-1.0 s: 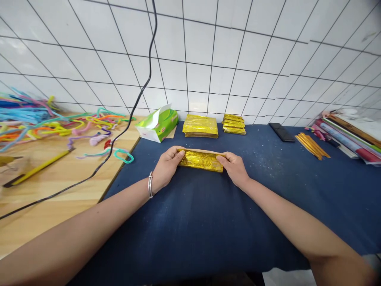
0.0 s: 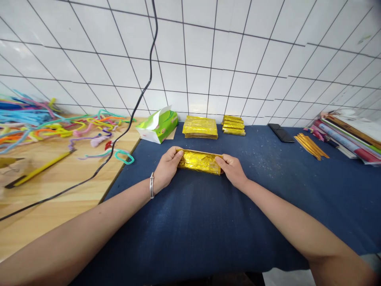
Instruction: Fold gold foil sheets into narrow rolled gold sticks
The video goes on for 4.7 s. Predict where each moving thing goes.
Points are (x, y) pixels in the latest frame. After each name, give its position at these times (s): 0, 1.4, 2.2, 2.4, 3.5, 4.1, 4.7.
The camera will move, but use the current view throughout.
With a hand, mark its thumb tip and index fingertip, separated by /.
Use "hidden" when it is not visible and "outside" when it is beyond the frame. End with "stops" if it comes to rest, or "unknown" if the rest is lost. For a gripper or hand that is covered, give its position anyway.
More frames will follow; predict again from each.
gold foil sheet with tan paper backing: (201, 161) (201, 150) stops
left hand: (183, 152)/(185, 155) (204, 166)/(205, 156) (188, 174)/(193, 157) (184, 175)/(189, 157) (202, 161)/(206, 152) (201, 155)/(198, 145) (193, 155)/(192, 145)
right hand: (218, 159)/(220, 167) (215, 146)/(215, 146) (206, 173)/(209, 155) (205, 173)/(209, 155) (191, 150)/(193, 144) (203, 154)/(205, 145) (212, 155)/(213, 145)

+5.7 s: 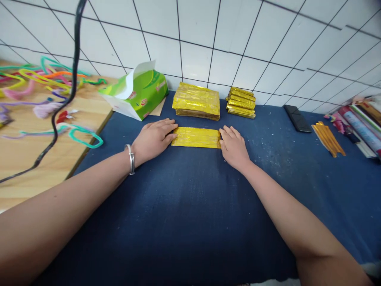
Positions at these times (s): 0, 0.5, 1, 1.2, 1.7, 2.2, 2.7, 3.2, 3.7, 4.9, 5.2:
gold foil sheet with tan paper backing: (196, 137) (195, 138) (194, 138) (193, 138) (194, 139) (193, 136) (193, 117) (193, 150) (195, 143) (192, 141) (191, 140)
left hand: (175, 134)/(179, 126) (179, 136)/(179, 125) (179, 138)/(179, 124) (179, 138)/(178, 123) (177, 135)/(175, 127) (172, 130)/(169, 117) (172, 106)/(170, 94) (168, 159)/(172, 155) (170, 153)/(171, 154) (170, 150)/(164, 151) (170, 150)/(164, 151)
right hand: (223, 141)/(221, 130) (217, 139)/(219, 131) (212, 147)/(215, 134) (214, 146)/(213, 137) (220, 140)/(218, 140) (224, 142)/(221, 141) (227, 125)/(221, 123) (223, 168)/(218, 168) (219, 160)/(219, 167) (215, 152)/(222, 158) (215, 152)/(221, 158)

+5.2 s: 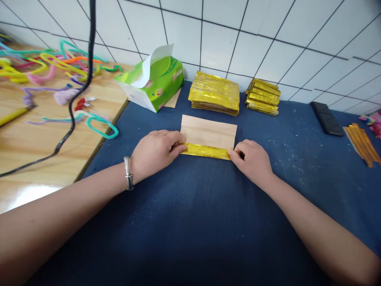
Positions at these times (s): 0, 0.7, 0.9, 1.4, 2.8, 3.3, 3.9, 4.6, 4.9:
gold foil sheet with tan paper backing: (208, 137) (205, 137) (206, 137) (205, 137) (210, 155) (210, 156) (213, 146) (211, 146) (208, 149)
left hand: (184, 147)/(179, 147) (189, 163)/(207, 159) (192, 166)/(208, 159) (193, 175)/(197, 159) (207, 138)/(218, 137) (199, 154)/(207, 151) (201, 152)/(197, 155) (199, 155)/(202, 146) (200, 158)/(200, 151)
right hand: (233, 151)/(239, 159) (229, 155)/(237, 156) (234, 154)/(235, 155) (213, 184)/(210, 158) (238, 160)/(226, 158) (233, 165)/(225, 158) (229, 149)/(229, 141) (230, 149)/(228, 142) (231, 145)/(225, 137)

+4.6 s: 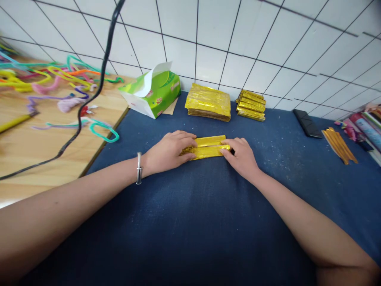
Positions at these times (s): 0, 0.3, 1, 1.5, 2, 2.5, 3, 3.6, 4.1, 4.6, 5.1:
left hand: (195, 155)/(198, 148) (196, 157)/(196, 152) (196, 163)/(196, 160) (197, 163)/(205, 149) (197, 166)/(205, 150) (197, 165)/(207, 148) (197, 165)/(208, 152) (197, 165)/(208, 153) (196, 167)/(207, 152) (190, 199)/(202, 176) (216, 195)/(218, 164)
right hand: (223, 150)/(222, 144) (224, 146)/(218, 140) (206, 159)/(205, 143) (202, 165)/(204, 146) (206, 164)/(203, 147) (209, 162)/(204, 144) (208, 163)/(205, 144) (212, 143)/(207, 132) (195, 128)/(197, 127) stops

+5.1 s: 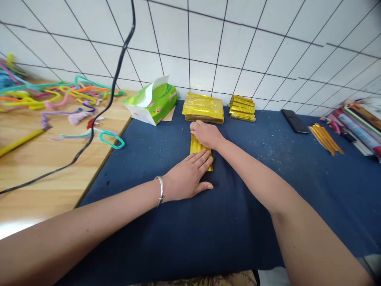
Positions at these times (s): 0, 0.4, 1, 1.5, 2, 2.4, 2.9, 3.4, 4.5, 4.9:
left hand: (214, 187)/(214, 161) (214, 194)/(214, 165) (214, 195)/(213, 168) (216, 200)/(216, 164) (215, 195)/(216, 170) (213, 201)/(215, 173) (212, 203)/(215, 174) (193, 161)/(196, 157) (187, 166)/(197, 160) (188, 166)/(198, 155)
right hand: (192, 132)/(193, 130) (190, 130)/(193, 129) (193, 162)/(185, 150) (187, 144)/(180, 132) (187, 144)/(181, 131) (190, 141)/(187, 132) (192, 141)/(191, 128) (195, 140)/(194, 131) (218, 159)/(206, 156) (218, 161)/(205, 160)

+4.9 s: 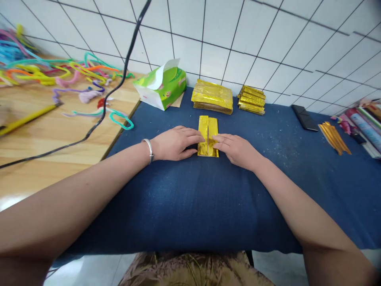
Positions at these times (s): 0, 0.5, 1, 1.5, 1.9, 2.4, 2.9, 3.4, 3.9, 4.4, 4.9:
left hand: (196, 151)/(206, 142) (198, 158)/(212, 144) (201, 161)/(212, 143) (201, 157)/(206, 146) (201, 146)/(206, 145) (203, 140)/(201, 144) (203, 143)/(199, 145) (201, 143)/(199, 141) (196, 145)/(215, 144) (198, 148)/(214, 147) (206, 160)/(214, 146)
right hand: (225, 149)/(212, 148) (225, 148)/(212, 144) (222, 148)/(214, 144) (220, 150)/(216, 147) (219, 148)/(216, 147) (219, 142)/(220, 147) (218, 144)/(220, 147) (218, 146)/(221, 146) (219, 145)/(221, 145) (220, 144)/(222, 144) (214, 157)/(212, 146)

